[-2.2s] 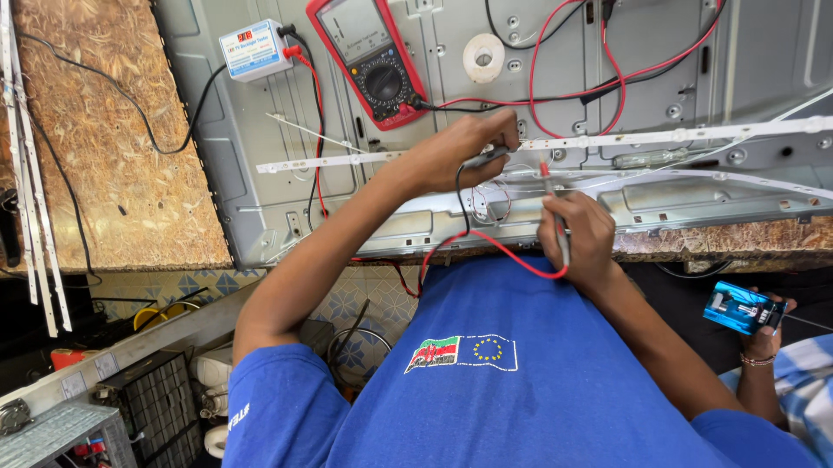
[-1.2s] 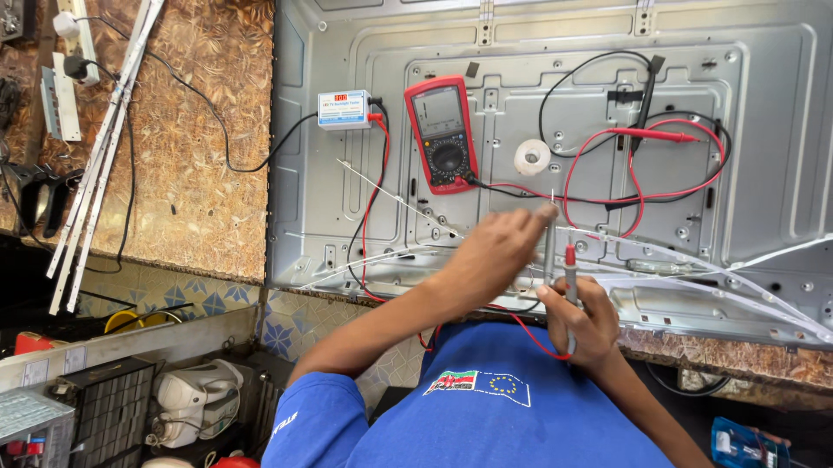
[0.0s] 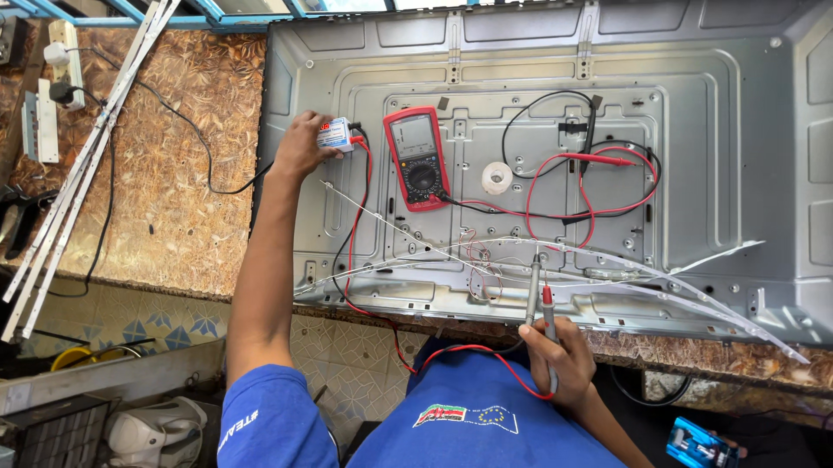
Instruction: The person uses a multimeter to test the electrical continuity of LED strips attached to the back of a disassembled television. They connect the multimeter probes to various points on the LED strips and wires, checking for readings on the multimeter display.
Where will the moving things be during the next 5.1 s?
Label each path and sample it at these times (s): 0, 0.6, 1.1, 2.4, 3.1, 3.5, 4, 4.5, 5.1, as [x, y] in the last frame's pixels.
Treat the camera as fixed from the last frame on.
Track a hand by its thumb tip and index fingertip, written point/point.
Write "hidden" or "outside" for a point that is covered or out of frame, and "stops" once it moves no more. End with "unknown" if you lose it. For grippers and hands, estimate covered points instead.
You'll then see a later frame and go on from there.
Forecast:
red-tipped grey test probe: [549, 328] [463, 310] [236, 260] [90, 161] [194, 178] [241, 194] [362, 210] [358, 244] [485, 319]
black-tipped grey test probe: [532, 294] [445, 275] [241, 301] outside [94, 134] [232, 200] [333, 257] [375, 275] [499, 377]
left hand: [341, 157]/[332, 117] [355, 154]/[345, 115] [253, 332]/[277, 305] outside [60, 191]/[97, 197] [191, 238]/[228, 263] [289, 318]/[299, 327] [313, 322]/[300, 337] [371, 276]/[374, 277]
right hand: [530, 330]/[528, 327] [450, 318]/[441, 315] [223, 288]/[220, 272] [371, 213]/[371, 213] [192, 222]/[227, 166] [277, 212]/[270, 193] [329, 233]/[350, 243] [375, 274]/[404, 257] [479, 345]/[490, 356]

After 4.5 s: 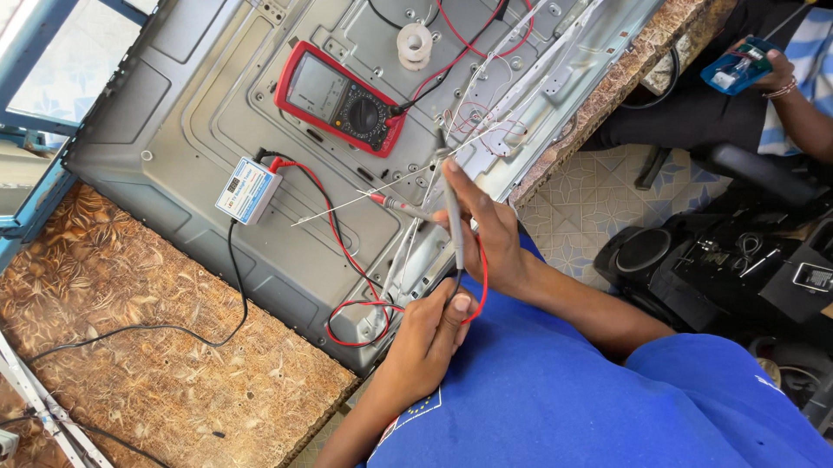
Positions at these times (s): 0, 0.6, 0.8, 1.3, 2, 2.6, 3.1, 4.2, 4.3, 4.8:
red-tipped grey test probe: [404, 208] [563, 135] [581, 125] [602, 120] [589, 128] [491, 194] [489, 198] stops
black-tipped grey test probe: [452, 208] [632, 153] [642, 155] [664, 165] [647, 161] [536, 203] [533, 205] [537, 203] [537, 204] [534, 214]
thin wire pair with white connector: [492, 130] [492, 130] [492, 130] [493, 128] [485, 129] [449, 153] [450, 156] [449, 156] [449, 157] [433, 160]
left hand: [463, 296]/[462, 324] [437, 225]/[438, 224] [483, 193]/[498, 185] [475, 169]/[493, 169] [484, 136]/[485, 141] [449, 163]/[453, 161] [451, 166]/[455, 163] [449, 164]/[453, 160] [449, 165]/[454, 160] [436, 173]/[444, 168]
right hand: [445, 214]/[454, 165] [588, 153]/[600, 154] [605, 155]/[611, 160] [624, 160]/[637, 167] [614, 167]/[626, 166] [503, 209]/[512, 216] [503, 214]/[510, 221] [503, 213]/[514, 220] [504, 213]/[514, 221] [497, 220]/[518, 223]

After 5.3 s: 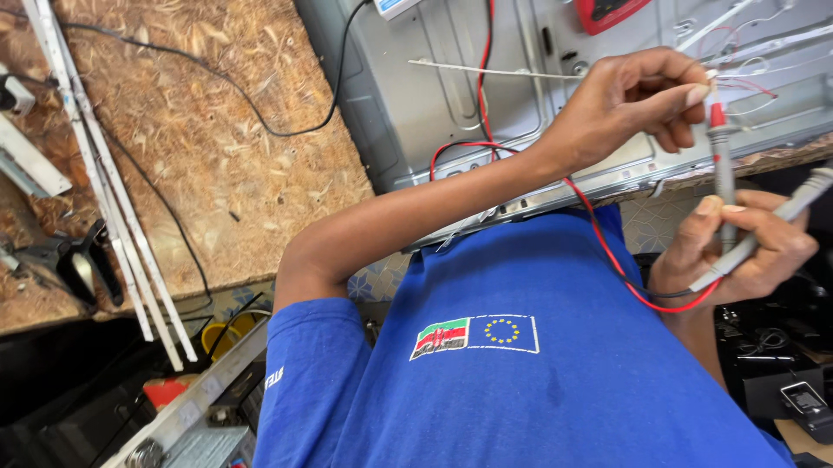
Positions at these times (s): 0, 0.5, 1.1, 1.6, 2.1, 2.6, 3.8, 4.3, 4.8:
red-tipped grey test probe: [722, 166] [711, 165] [686, 164] [639, 152] [586, 152] [477, 171] [385, 170] [398, 170] [404, 176]
black-tipped grey test probe: [771, 227] [767, 218] [745, 209] [704, 189] [651, 179] [524, 192] [498, 93] [489, 96] [464, 110]
thin wire pair with white connector: [718, 77] [714, 78] [519, 64] [470, 107] [493, 97] [493, 97] [472, 90] [451, 108] [434, 124]
left hand: [701, 97]/[707, 92] [696, 94]/[695, 99] [503, 64]/[504, 61] [448, 125]/[453, 122] [419, 128]/[424, 117] [487, 184]/[492, 162] [392, 163]/[382, 150] [407, 161]/[399, 148] [411, 165]/[406, 156]
right hand: [714, 202]/[726, 218] [704, 202]/[720, 213] [686, 202]/[705, 207] [647, 190]/[665, 193] [602, 184]/[613, 181] [500, 206]/[498, 205] [473, 101]/[469, 99] [466, 106]/[469, 111] [441, 124]/[446, 134]

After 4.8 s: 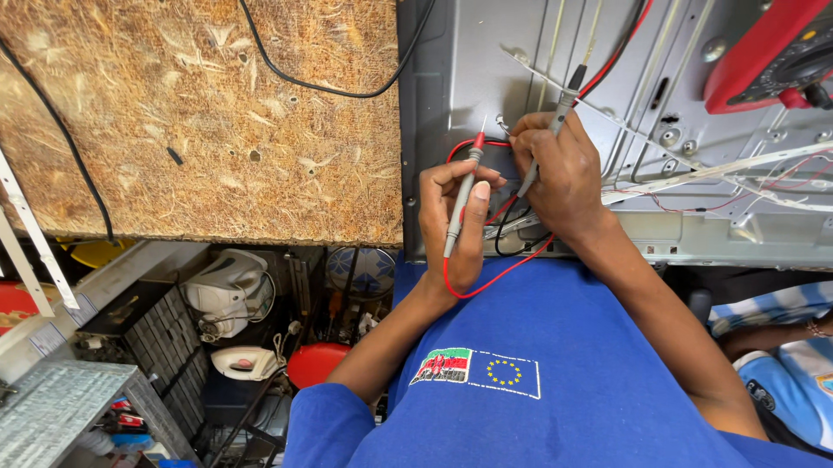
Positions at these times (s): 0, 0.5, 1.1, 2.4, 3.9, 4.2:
black-tipped grey test probe: [552, 130] [566, 167] [570, 199] [606, 176] [554, 122] [555, 122]
thin wire pair with white connector: [504, 126] [500, 164] [504, 174] [522, 168] [503, 127] [503, 127]
left hand: [480, 187]/[472, 168] [499, 180]/[465, 158] [504, 177]/[468, 160] [512, 171]/[488, 157] [484, 169]/[479, 162] [485, 170]/[481, 164]
right hand: [514, 132]/[519, 149] [508, 166]/[519, 186] [512, 189]/[514, 210] [524, 168]/[542, 180] [509, 123]/[515, 141] [508, 123]/[513, 141]

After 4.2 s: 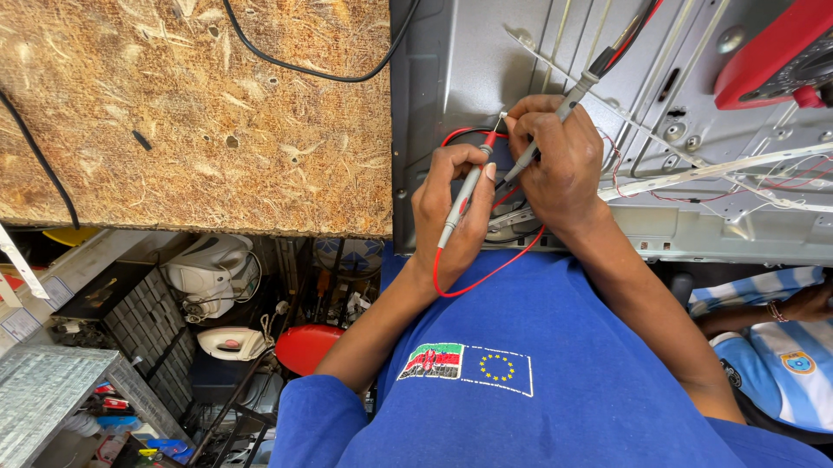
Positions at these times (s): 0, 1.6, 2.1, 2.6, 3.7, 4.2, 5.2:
black-tipped grey test probe: [561, 114] hidden hidden hidden [579, 167] [570, 171] [570, 168]

